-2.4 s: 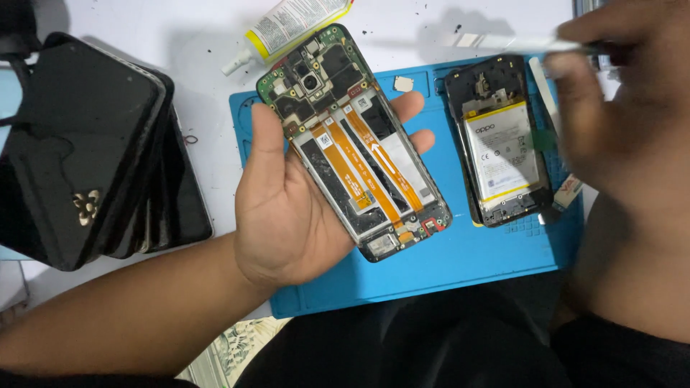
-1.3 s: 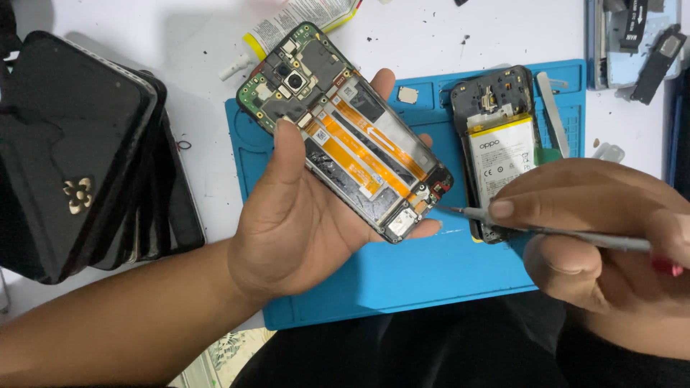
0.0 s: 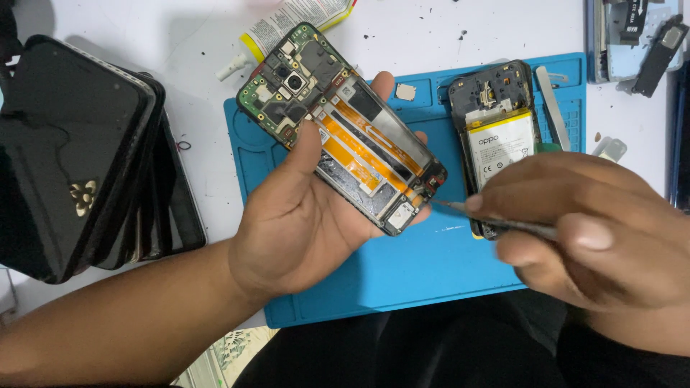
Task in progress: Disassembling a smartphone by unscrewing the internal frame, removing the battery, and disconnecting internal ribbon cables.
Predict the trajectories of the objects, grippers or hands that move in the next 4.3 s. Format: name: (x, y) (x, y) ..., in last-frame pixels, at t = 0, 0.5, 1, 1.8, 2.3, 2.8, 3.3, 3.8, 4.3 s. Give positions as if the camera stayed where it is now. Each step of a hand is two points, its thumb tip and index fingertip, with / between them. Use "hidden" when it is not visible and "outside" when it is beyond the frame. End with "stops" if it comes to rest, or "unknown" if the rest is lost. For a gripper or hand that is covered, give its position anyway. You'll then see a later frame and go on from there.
silver screwdriver with red cap: (534, 228) (497, 209) (508, 212) (518, 214) (535, 198) (524, 213) (577, 170) (597, 53) (569, 61)
left hand: (305, 122)/(384, 83) (299, 124)/(382, 87) (299, 121)/(385, 88) (297, 118)/(382, 92) (299, 117)/(385, 92) (299, 119)/(385, 92) (302, 118)/(388, 92) (302, 117)/(381, 94) (303, 117)/(389, 97)
right hand: (512, 257)/(580, 229) (494, 217)/(518, 206) (513, 225)/(529, 200) (500, 227)/(539, 210) (520, 218)/(532, 203) (494, 234)/(572, 226) (552, 174)/(617, 129) (578, 56)/(599, 39) (525, 76)/(576, 25)

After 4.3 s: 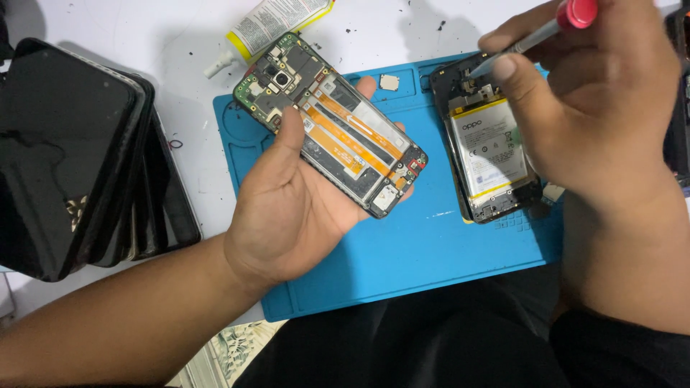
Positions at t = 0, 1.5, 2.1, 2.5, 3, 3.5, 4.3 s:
silver screwdriver with red cap: (534, 39) (521, 157) (466, 190) (461, 196) (483, 205) (506, 192) (480, 208)
right hand: (495, 56)/(538, 5) (476, 183)/(620, 89) (462, 216)/(451, 179) (476, 228)/(464, 218) (458, 240)/(485, 228) (518, 248)/(488, 231) (453, 225)/(514, 205)

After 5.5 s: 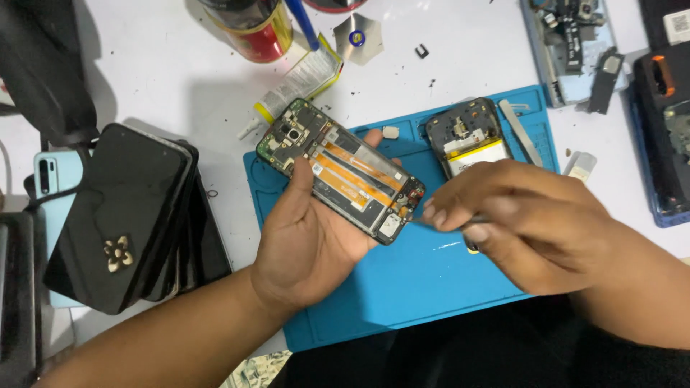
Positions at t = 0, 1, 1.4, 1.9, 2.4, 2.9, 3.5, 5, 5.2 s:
opened smartphone with exposed circuit boards: (341, 172) (344, 173) (345, 174) (347, 175) (345, 177) (346, 175) (344, 176) (355, 183) (357, 184)
silver screwdriver with red cap: (474, 220) (598, 84) (536, 100) (558, 81) (541, 89) (554, 84) (538, 132) (480, 250) (493, 247)
long orange ribbon cable: (359, 183) (359, 183) (359, 183) (359, 183) (359, 183) (359, 183) (359, 183) (377, 198) (377, 192)
left hand: (299, 155)/(377, 137) (304, 160)/(357, 132) (306, 160)/(365, 135) (305, 160)/(362, 133) (306, 160)/(365, 133) (305, 160)/(362, 132) (302, 161)/(354, 134) (324, 165)/(399, 158) (325, 167)/(400, 157)
right hand: (480, 235)/(482, 216) (572, 101)/(581, 68) (510, 108)/(539, 87) (499, 108)/(538, 66) (491, 110)/(511, 105) (513, 94)/(525, 91) (499, 144)/(490, 147) (433, 221)/(422, 207) (447, 220)/(429, 201)

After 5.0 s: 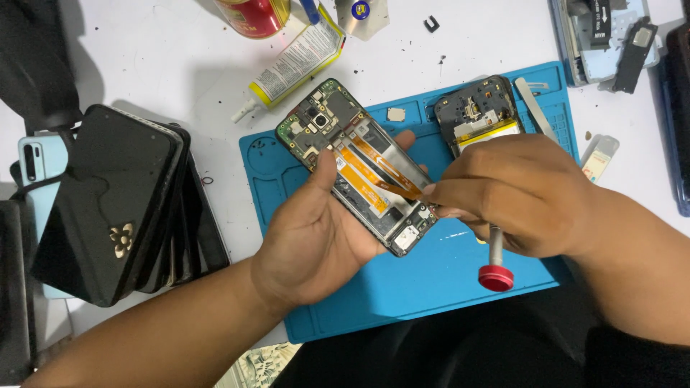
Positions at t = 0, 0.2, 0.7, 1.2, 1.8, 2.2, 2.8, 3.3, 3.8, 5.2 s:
opened smartphone with exposed circuit boards: (359, 168) (361, 169) (364, 168) (367, 168) (367, 166) (366, 168) (365, 172) (377, 185) (356, 169) (343, 168)
silver screwdriver with red cap: (496, 242) (511, 240) (573, 225) (591, 189) (566, 159) (511, 137) (525, 133) (526, 180) (499, 207) (436, 261)
long orange ribbon cable: (383, 184) (383, 178) (413, 149) (512, 138) (522, 157) stops
small black plastic board cover: (420, 221) (420, 221) (420, 221) (420, 221) (420, 221) (420, 221) (420, 221) (420, 221) (420, 221) (408, 228)
left hand: (325, 149)/(408, 141) (326, 151)/(408, 141) (329, 149)/(396, 130) (330, 151)/(394, 131) (331, 151)/(393, 129) (330, 151)/(389, 130) (324, 154)/(391, 132) (295, 158)/(412, 148) (267, 152)/(377, 121) (302, 157)/(383, 137)
right hand: (444, 211)/(432, 195) (460, 209)/(440, 188) (522, 161)/(496, 160) (554, 186)/(541, 152) (541, 166)/(521, 161) (514, 149)/(543, 160) (529, 141)/(541, 142) (493, 189)/(472, 133) (464, 218)/(439, 187) (432, 212)/(409, 202)

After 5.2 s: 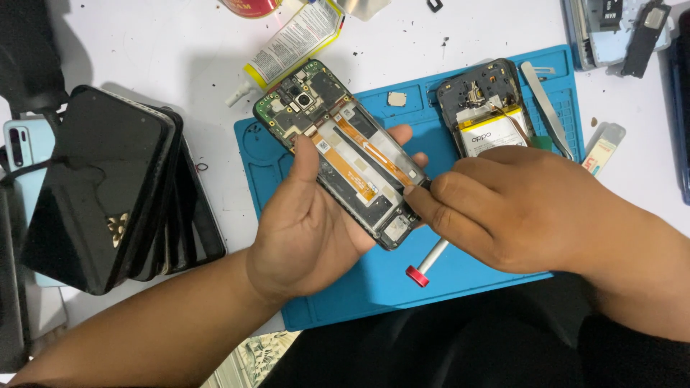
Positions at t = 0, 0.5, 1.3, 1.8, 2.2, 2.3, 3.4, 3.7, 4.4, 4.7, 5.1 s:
opened smartphone with exposed circuit boards: (343, 154) (344, 155) (345, 153) (352, 155) (350, 155) (349, 155) (345, 149) (346, 149) (324, 142) (316, 140) (322, 141)
silver screwdriver with red cap: (438, 250) (441, 250) (467, 226) (546, 105) (519, 82) (519, 75) (658, 144) (548, 189) (481, 190) (479, 195) (465, 185)
small black plastic board cover: (409, 217) (408, 217) (412, 203) (498, 127) (484, 114) (483, 113) (477, 112) stops
left hand: (299, 142)/(384, 122) (300, 141)/(388, 124) (299, 135)/(391, 122) (305, 138)/(387, 119) (303, 137)/(387, 122) (303, 137)/(386, 121) (298, 133)/(382, 111) (297, 131)/(386, 111) (290, 151)/(360, 102) (290, 155)/(346, 98) (295, 154)/(350, 99)
right hand: (435, 200)/(411, 189) (432, 211)/(409, 188) (464, 220)/(439, 188) (546, 116)/(540, 102) (524, 103)/(522, 88) (516, 94)/(528, 87) (597, 137)/(538, 120) (496, 169)/(471, 156) (464, 218)/(458, 224) (487, 221)/(408, 174) (468, 207)/(440, 211)

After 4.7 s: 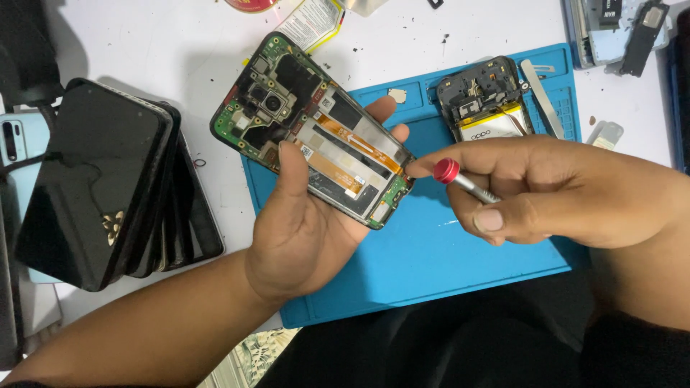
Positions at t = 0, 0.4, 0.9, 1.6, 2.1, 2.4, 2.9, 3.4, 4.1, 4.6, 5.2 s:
opened smartphone with exposed circuit boards: (315, 135) (320, 136) (323, 137) (343, 153) (346, 158) (345, 156) (343, 154) (342, 153) (350, 161) stops
silver screwdriver with red cap: (478, 191) (465, 181) (460, 168) (432, 227) (419, 234) (418, 237) (424, 233) (443, 225) (473, 198) (566, 149) (564, 170)
orange ribbon cable with white arrow: (360, 145) (360, 145) (360, 145) (360, 145) (375, 158) (375, 158) (374, 154) (375, 155) (384, 163) (481, 78) (495, 138)
left hand: (288, 150)/(345, 94) (293, 149)/(349, 94) (296, 147)/(360, 97) (294, 145)/(393, 129) (292, 146)/(391, 131) (288, 146)/(383, 126) (285, 141)/(385, 124) (283, 138)/(391, 123) (319, 144)/(394, 135) (305, 136)/(373, 118) (310, 135)/(378, 118)
right hand: (486, 217)/(407, 170) (467, 202)/(439, 207) (463, 193)/(442, 195) (439, 195)/(410, 186) (420, 194)/(445, 202) (417, 195)/(452, 209) (424, 187)/(433, 194) (427, 220)/(415, 181) (458, 204)/(450, 168) (520, 155)/(536, 113) (531, 193)/(537, 170)

